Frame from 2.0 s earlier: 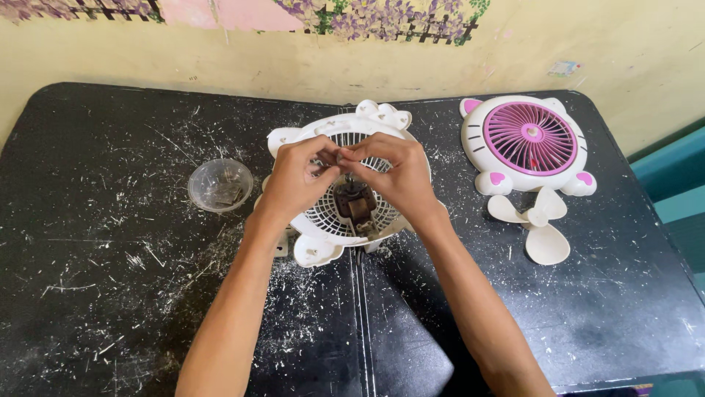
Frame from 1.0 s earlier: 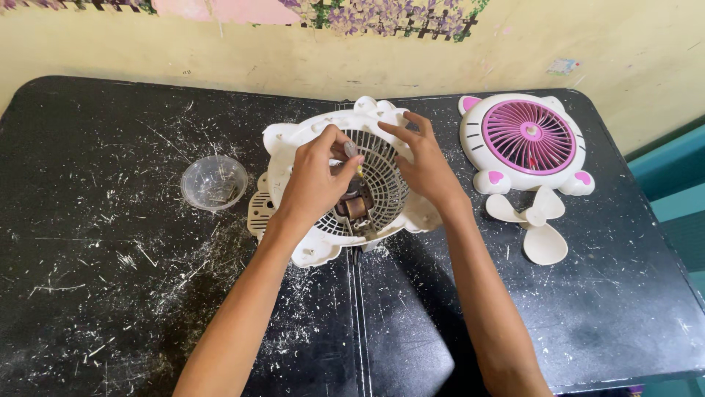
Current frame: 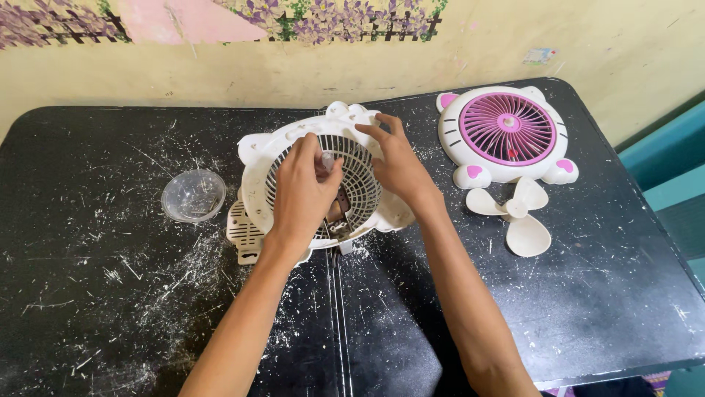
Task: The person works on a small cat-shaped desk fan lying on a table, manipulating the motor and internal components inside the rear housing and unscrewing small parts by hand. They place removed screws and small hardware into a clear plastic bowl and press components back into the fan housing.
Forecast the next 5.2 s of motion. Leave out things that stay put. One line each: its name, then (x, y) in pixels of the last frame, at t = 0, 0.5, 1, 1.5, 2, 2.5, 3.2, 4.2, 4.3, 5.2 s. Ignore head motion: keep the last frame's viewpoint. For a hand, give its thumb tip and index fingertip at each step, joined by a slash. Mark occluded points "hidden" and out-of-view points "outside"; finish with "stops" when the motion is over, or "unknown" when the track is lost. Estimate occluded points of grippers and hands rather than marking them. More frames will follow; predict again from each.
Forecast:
clear-handled screwdriver: (327, 162) (337, 156) (336, 163) (334, 170) (346, 152) (335, 156) (305, 150) (316, 170) (314, 168) (299, 156)
left hand: (343, 161)/(321, 159) (350, 155)/(333, 145) (322, 118)/(340, 148) (335, 120)/(321, 150) (360, 147)/(346, 140) (345, 148)/(335, 135) (306, 148)/(289, 119) (316, 176)/(319, 151) (316, 174)/(318, 147) (302, 153)/(288, 133)
right hand: (380, 165)/(358, 126) (380, 166)/(358, 126) (381, 162)/(365, 119) (384, 164)/(364, 121) (380, 163)/(364, 120) (380, 162)/(374, 118) (382, 164)/(362, 124) (384, 160)/(361, 127) stops

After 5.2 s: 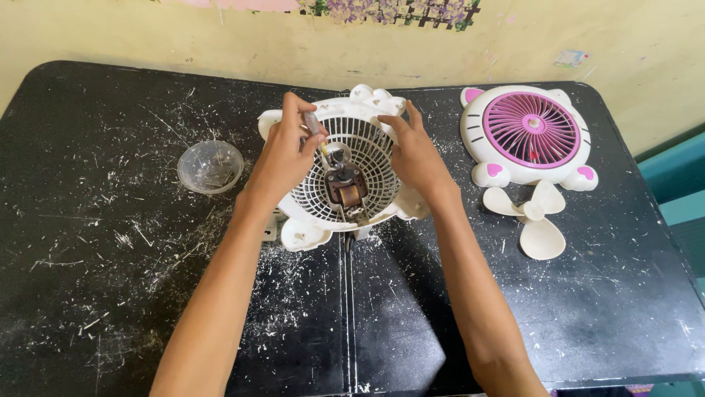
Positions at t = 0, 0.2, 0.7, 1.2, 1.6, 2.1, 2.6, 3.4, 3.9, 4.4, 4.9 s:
clear-handled screwdriver: (318, 137) (323, 135) (322, 136) (316, 126) (275, 112) (196, 132) (204, 159) (282, 120) (321, 154) (324, 158) (330, 163)
slotted cream motor cover: (270, 224) (270, 224) (270, 224) (270, 224) (270, 224) (263, 198) (271, 202) (332, 152) (354, 182) stops
left hand: (321, 135)/(310, 112) (328, 138)/(315, 117) (328, 138)/(313, 118) (323, 121)/(314, 88) (285, 118)/(275, 84) (205, 130)/(190, 107) (210, 160)/(205, 144) (301, 120)/(294, 109) (334, 166)/(330, 149) (328, 169)/(327, 156) (340, 178)/(333, 162)
right hand: (401, 150)/(381, 117) (400, 151)/(381, 118) (401, 152)/(381, 119) (363, 159)/(355, 142) (337, 173)/(329, 163) (250, 218)/(249, 159) (292, 227)/(262, 175) (337, 193)/(316, 104) (366, 215)/(347, 145) (364, 214)/(340, 148) (366, 214)/(342, 149)

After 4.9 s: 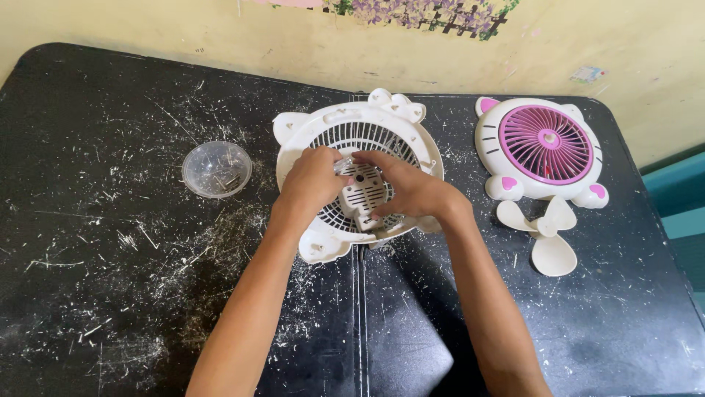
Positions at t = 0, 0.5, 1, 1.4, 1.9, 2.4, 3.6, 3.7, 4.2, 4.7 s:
left hand: (351, 183)/(344, 166) (353, 182)/(348, 168) (343, 174)/(336, 168) (349, 185)/(341, 172) (350, 185)/(340, 172) (352, 181)/(341, 169) (331, 174)/(333, 158) (333, 172)/(334, 152) (330, 175)/(336, 155) (332, 167)/(332, 155)
right hand: (376, 222)/(355, 154) (379, 222)/(357, 152) (371, 209)/(363, 152) (373, 203)/(366, 159) (373, 203)/(365, 161) (380, 170)/(375, 136) (363, 200)/(374, 167) (364, 201)/(377, 168) (364, 201)/(366, 158) (363, 203)/(371, 161)

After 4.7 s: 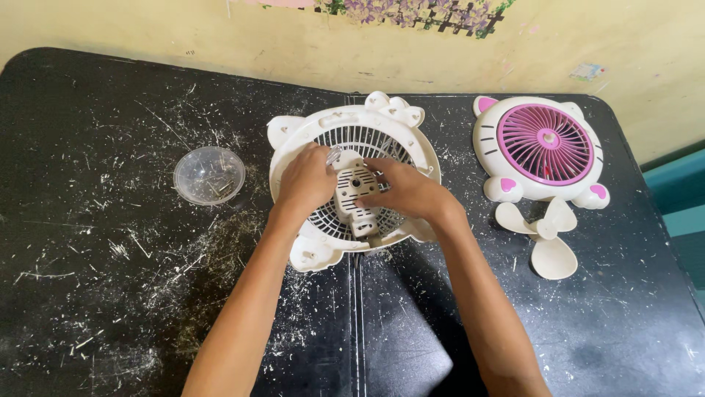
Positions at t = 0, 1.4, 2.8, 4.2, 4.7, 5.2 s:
clear-handled screwdriver: (333, 158) (337, 175) (329, 164) (325, 134) (326, 138) (220, 137)
left hand: (328, 169)/(328, 157) (348, 195)/(334, 171) (342, 182)/(328, 163) (336, 136)/(324, 131) (338, 131)/(328, 128) (242, 144)/(230, 130)
right hand: (360, 206)/(368, 162) (361, 208)/(361, 162) (373, 209)/(362, 171) (363, 218)/(355, 162) (364, 221)/(356, 161) (330, 208)/(323, 160)

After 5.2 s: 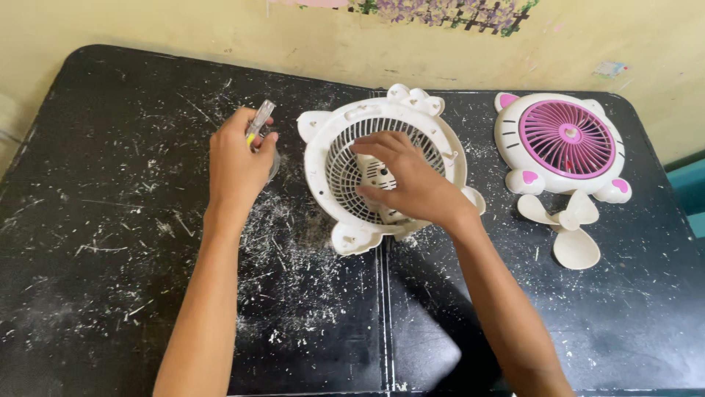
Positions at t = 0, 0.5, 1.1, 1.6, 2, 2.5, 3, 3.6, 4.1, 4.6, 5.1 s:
clear-handled screwdriver: (256, 127) (231, 159) (246, 160) (243, 160) (242, 161) (242, 161) (240, 161) (239, 162) (238, 158) stops
left hand: (275, 135)/(265, 121) (237, 160)/(229, 154) (251, 160)/(240, 146) (250, 158)/(239, 148) (249, 157)/(239, 149) (247, 157)/(238, 150) (246, 158)/(236, 153) (246, 160)/(237, 155) (247, 157)/(235, 152) (245, 155)/(235, 154) (243, 152)/(232, 146)
right hand: (359, 195)/(353, 149) (296, 176)/(276, 168) (302, 169)/(287, 178) (294, 169)/(280, 173) (285, 165)/(288, 164) (283, 174)/(291, 168) (283, 186)/(280, 187) (277, 176)/(282, 173) (280, 185)/(284, 177) (273, 178)/(268, 165) (271, 164)/(260, 156)

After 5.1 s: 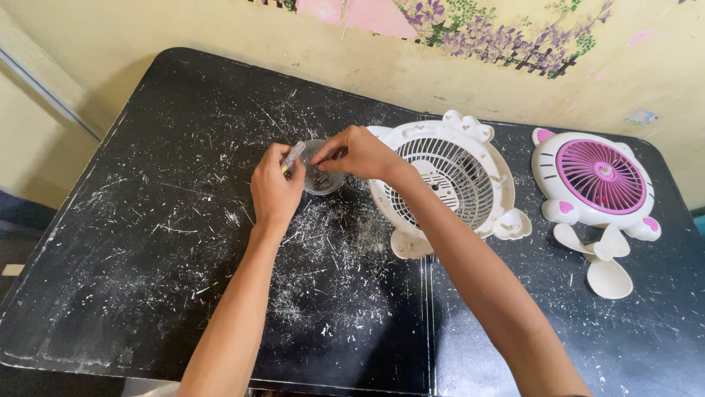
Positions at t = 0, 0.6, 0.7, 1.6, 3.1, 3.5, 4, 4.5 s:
clear-handled screwdriver: (290, 160) (267, 133) (274, 128) (408, 103) (411, 104) (406, 100) (417, 128) (411, 143)
small metal screw: (314, 165) (363, 155) (381, 150) (453, 125) (452, 126) (449, 127) hidden hidden
left hand: (299, 156)/(290, 150) (276, 139)/(271, 129) (284, 130)/(282, 121) (425, 106)/(410, 91) (427, 108)/(415, 93) (421, 102)/(404, 88) (425, 137)/(413, 122) (414, 154)/(406, 142)
right hand: (323, 170)/(314, 161) (360, 162)/(355, 156) (377, 156)/(373, 149) (457, 134)/(458, 123) (456, 132)/(461, 122) (449, 137)/(456, 118) (422, 158)/(426, 125) (425, 178)/(418, 144)

